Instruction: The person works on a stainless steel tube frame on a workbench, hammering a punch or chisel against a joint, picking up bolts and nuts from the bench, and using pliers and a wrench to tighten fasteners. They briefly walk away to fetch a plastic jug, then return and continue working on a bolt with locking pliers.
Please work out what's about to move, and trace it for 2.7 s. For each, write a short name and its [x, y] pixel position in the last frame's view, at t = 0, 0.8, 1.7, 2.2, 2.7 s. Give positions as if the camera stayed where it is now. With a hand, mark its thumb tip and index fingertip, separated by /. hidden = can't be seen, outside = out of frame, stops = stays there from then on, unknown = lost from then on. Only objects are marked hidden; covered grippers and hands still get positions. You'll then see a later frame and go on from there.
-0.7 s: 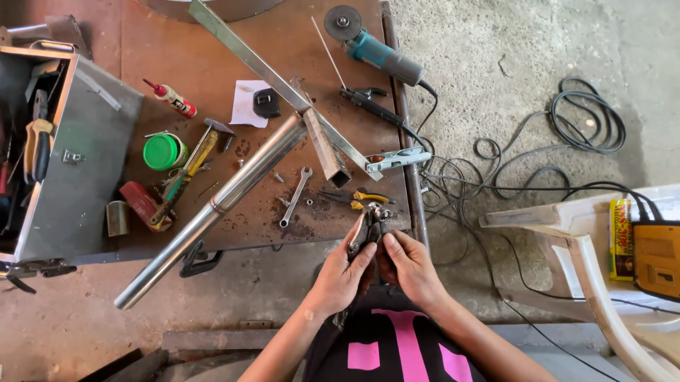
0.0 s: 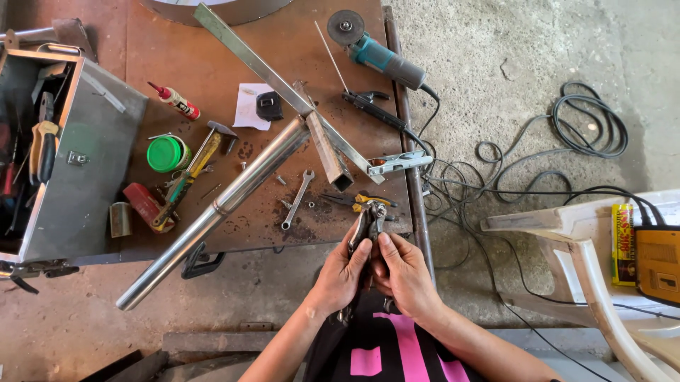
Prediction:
metal locking pliers with bolt: [359, 240] [380, 257] [359, 245] [353, 251] [365, 265]
silver combination wrench: [382, 246] [422, 249] [383, 254] [392, 244] [413, 256]
left hand: [367, 244]/[366, 216] [378, 278]/[387, 244] [368, 243]/[377, 244] [359, 251]/[366, 247] [366, 283]/[375, 258]
right hand: [386, 238]/[377, 255] [449, 255]/[448, 249] [385, 239]/[377, 256] [393, 248]/[393, 261] [436, 266]/[433, 261]

